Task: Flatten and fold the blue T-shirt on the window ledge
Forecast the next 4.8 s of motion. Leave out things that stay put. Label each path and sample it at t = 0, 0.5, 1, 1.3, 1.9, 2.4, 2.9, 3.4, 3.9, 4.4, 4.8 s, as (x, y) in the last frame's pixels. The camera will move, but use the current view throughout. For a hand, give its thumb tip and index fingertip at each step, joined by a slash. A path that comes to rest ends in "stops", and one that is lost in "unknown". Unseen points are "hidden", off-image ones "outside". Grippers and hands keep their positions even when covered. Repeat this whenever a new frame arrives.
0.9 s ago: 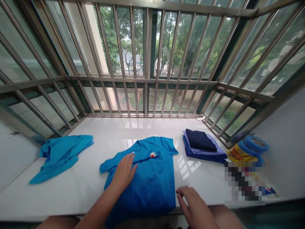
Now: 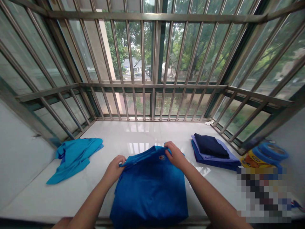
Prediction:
blue T-shirt with white logos: (150, 186) (150, 196) (150, 211) (148, 188) (147, 189) (143, 189) (148, 192) (145, 195) (146, 194) (147, 190) (147, 188)

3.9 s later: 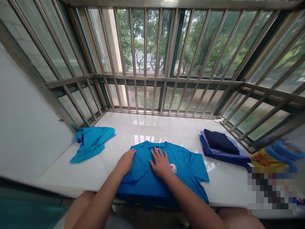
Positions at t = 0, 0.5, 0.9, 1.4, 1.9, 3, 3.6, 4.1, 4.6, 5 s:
left hand: (132, 156)/(136, 150) (134, 156)/(138, 149) (136, 157)/(137, 149) (173, 154)/(175, 153) (181, 149)/(177, 148) (183, 153)/(179, 144) (183, 149)/(183, 144) (183, 150)/(185, 149) (185, 167)/(188, 160) (175, 155)/(177, 150)
right hand: (150, 160)/(151, 150) (124, 186)/(126, 179) (162, 184)/(162, 183) (203, 166)/(202, 167) (182, 191)/(179, 185) (201, 184)/(198, 180) (202, 186)/(198, 177) (190, 190)/(189, 186) (203, 185)/(200, 184) (192, 173)/(189, 173)

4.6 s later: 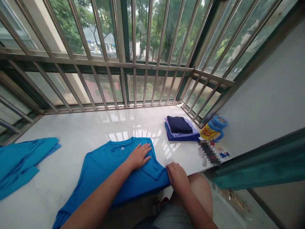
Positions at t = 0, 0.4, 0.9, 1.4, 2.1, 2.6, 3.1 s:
blue T-shirt with white logos: (120, 178) (119, 178) (122, 177) (120, 183) (122, 187) (123, 169) (123, 178)
left hand: (150, 158)/(153, 150) (140, 150)/(143, 143) (92, 157)/(86, 155) (75, 176)/(72, 179) (88, 182)/(87, 179) (99, 134)/(99, 133) (80, 184)/(89, 176)
right hand: (167, 169)/(164, 169) (156, 163)/(155, 162) (151, 142)/(150, 140) (159, 152)/(156, 154) (151, 160)/(151, 158) (147, 128)/(145, 126) (160, 164)/(151, 161)

